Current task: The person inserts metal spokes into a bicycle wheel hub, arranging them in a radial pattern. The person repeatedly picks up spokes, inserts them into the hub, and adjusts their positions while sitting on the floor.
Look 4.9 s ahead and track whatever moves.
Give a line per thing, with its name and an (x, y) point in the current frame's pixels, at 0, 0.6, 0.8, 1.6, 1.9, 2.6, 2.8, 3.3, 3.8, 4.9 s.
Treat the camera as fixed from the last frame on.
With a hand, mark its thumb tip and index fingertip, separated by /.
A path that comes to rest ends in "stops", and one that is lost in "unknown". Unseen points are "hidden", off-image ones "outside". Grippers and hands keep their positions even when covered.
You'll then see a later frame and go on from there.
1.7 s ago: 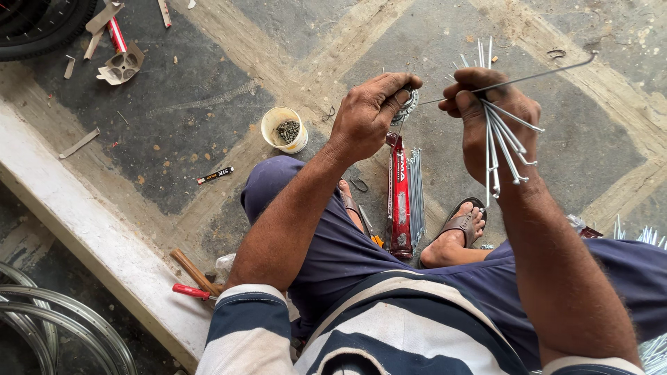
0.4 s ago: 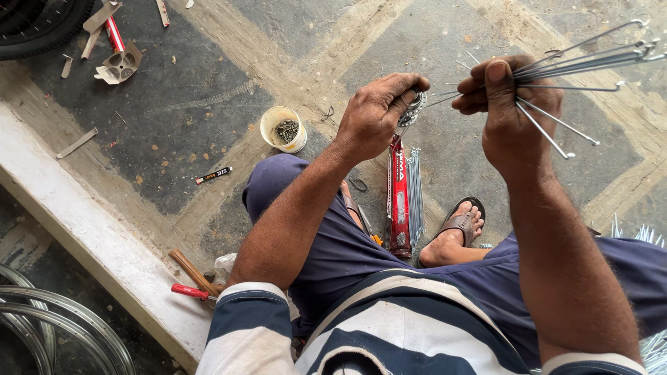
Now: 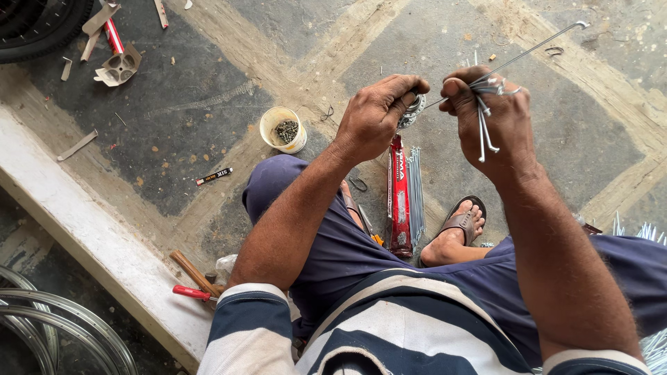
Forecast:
bunch of silver metal spokes: (482, 98) (484, 97) (461, 111) (514, 80) (496, 84) (504, 80) (498, 81) (462, 107) (491, 95) (526, 103)
left hand: (414, 95)/(425, 87) (412, 96)/(425, 88) (413, 96)/(424, 86) (415, 101)/(426, 92) (415, 103)/(426, 93) (407, 100)/(421, 93) (407, 102)/(423, 94) (407, 102)/(423, 94) (408, 105)/(425, 101) (414, 110)/(424, 100)
right hand: (453, 83)/(451, 87) (451, 84)/(450, 89) (460, 102)/(450, 89) (481, 73)/(464, 84) (462, 79)/(449, 91) (472, 77)/(468, 73) (466, 78)/(463, 73) (445, 90)/(444, 86) (468, 87)/(455, 82) (500, 84)/(491, 88)

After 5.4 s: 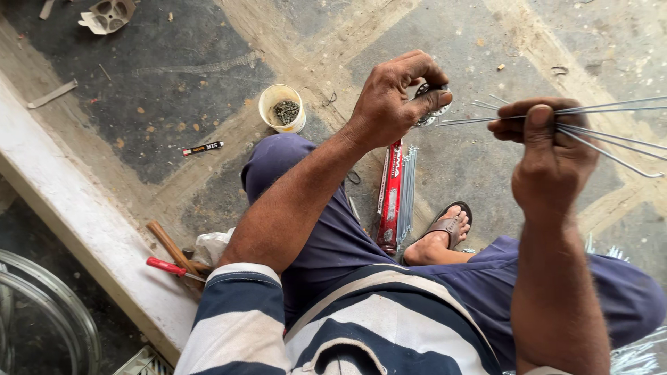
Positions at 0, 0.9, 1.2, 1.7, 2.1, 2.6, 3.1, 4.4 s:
bunch of silver metal spokes: (558, 119) (511, 110) (554, 108) (528, 102) (520, 107) (515, 109) (510, 119) (624, 82)
right hand: (540, 108)/(523, 115) (497, 94)/(490, 97) (521, 93)/(518, 86) (499, 88)/(493, 83) (494, 95)/(488, 88) (489, 95)/(484, 90) (500, 94)/(488, 89) (599, 69)/(563, 73)

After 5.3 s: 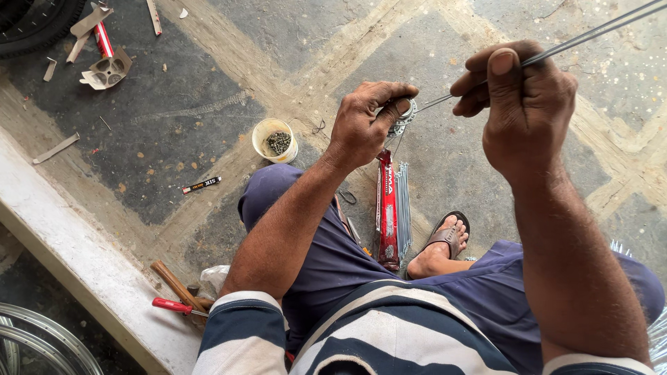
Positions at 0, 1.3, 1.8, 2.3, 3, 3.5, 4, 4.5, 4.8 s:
silver bicycle wheel hub: (401, 116) (397, 115) (389, 102) (385, 106) (389, 101) (387, 102) (401, 105) (405, 107) (408, 109)
bunch of silver metal spokes: (403, 209) (403, 209) (403, 209) (413, 196) (457, 153) (471, 151) (525, 92) (566, 61) (543, 58)
left hand: (410, 104)/(414, 93) (399, 104)/(405, 92) (382, 96)/(390, 93) (385, 93)/(386, 84) (390, 83)/(392, 68) (389, 88)/(389, 72) (411, 91)/(414, 84) (412, 100)/(416, 93) (414, 99)/(420, 91)
right hand: (497, 59)/(473, 74) (430, 125)/(436, 121) (388, 213)/(402, 208) (407, 206)/(408, 203) (457, 156)/(454, 153) (451, 162)/(450, 161) (497, 106)/(493, 105) (528, 56)/(503, 67) (507, 52)/(491, 59)

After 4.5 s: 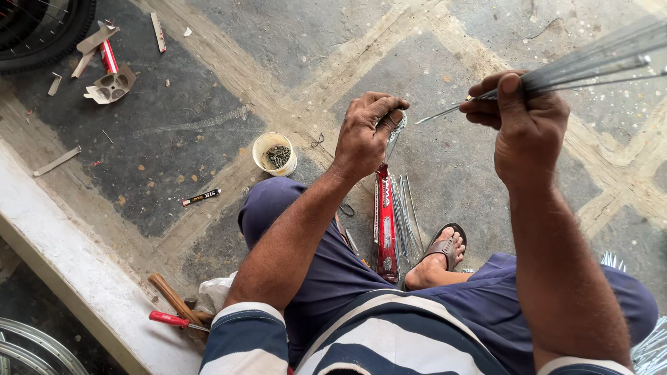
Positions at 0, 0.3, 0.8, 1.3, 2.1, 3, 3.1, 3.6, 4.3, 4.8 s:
bunch of silver metal spokes: (537, 83) (516, 81) (491, 86) (478, 87) (481, 90) (498, 91) (493, 91) (513, 100) (464, 122) (525, 98)
right hand: (508, 76)/(486, 86) (488, 73)/(474, 78) (465, 74)/(456, 83) (453, 79)/(444, 86) (454, 81)/(442, 96) (471, 82)/(455, 94) (464, 81)/(447, 95) (482, 85)/(460, 102) (424, 110)/(427, 103) (491, 98)/(480, 100)

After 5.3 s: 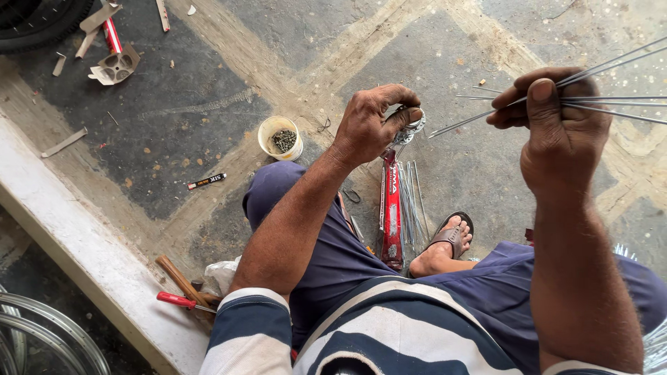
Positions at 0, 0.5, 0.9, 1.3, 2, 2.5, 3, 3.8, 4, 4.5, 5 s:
silver bicycle wheel hub: (406, 125) (406, 128) (407, 127) (406, 127) (451, 129) (488, 138) (488, 161) (477, 148) (477, 148) (478, 118) (380, 131)
bunch of silver metal spokes: (563, 96) (541, 90) (539, 90) (490, 107) (470, 153) (481, 140) (551, 122) (544, 126) (549, 127) (503, 136) (513, 127)
left hand: (421, 115)/(418, 105) (424, 115)/(419, 109) (425, 116)/(417, 109) (426, 117)/(418, 112) (467, 115)/(459, 106) (519, 157)/(514, 142) (454, 107)/(478, 122) (465, 113)/(478, 129) (463, 124)/(483, 152) (443, 144)/(420, 156) (374, 110)/(359, 112)
right hand: (541, 89)/(525, 92) (520, 80)/(504, 89) (519, 83)/(502, 93) (457, 98)/(460, 95) (430, 159)/(452, 139) (455, 123)/(461, 125) (505, 121)/(519, 113) (508, 125)/(519, 118) (525, 116)/(528, 115) (469, 153)/(502, 113) (498, 127)/(491, 122)

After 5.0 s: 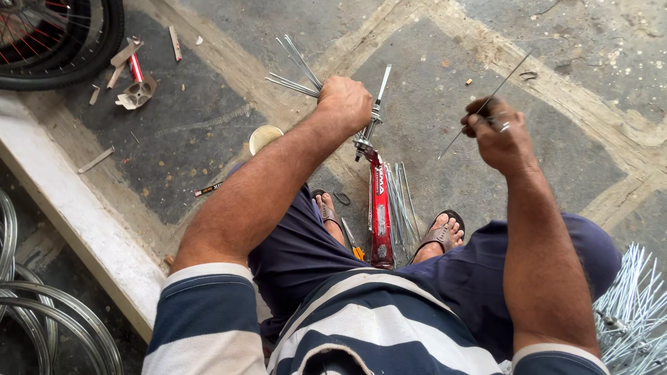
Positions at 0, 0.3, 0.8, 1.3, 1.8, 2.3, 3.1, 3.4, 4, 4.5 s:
silver bicycle wheel hub: (368, 127) (366, 125) (367, 128) (373, 122) (373, 112) stops
bunch of silver metal spokes: (490, 115) (501, 124) (473, 117) (453, 110) (469, 117) (447, 113) (449, 108) (441, 110) (405, 133) (443, 103)
left hand: (360, 108)/(348, 111) (334, 100)/(317, 110) (330, 98)/(318, 112) (327, 95)/(319, 111) (329, 87)/(318, 103) (340, 96)/(317, 104) (328, 87)/(318, 102) (326, 88)/(319, 103) (322, 87)/(315, 105) (327, 89)/(316, 104)
right hand: (474, 115)/(469, 111) (482, 109)/(474, 111) (449, 101)/(450, 101) (420, 93)/(418, 91) (446, 115)/(442, 119) (415, 111)/(416, 113) (419, 108)/(429, 99) (413, 110)/(423, 106) (402, 127)/(400, 118) (413, 95)/(416, 85)

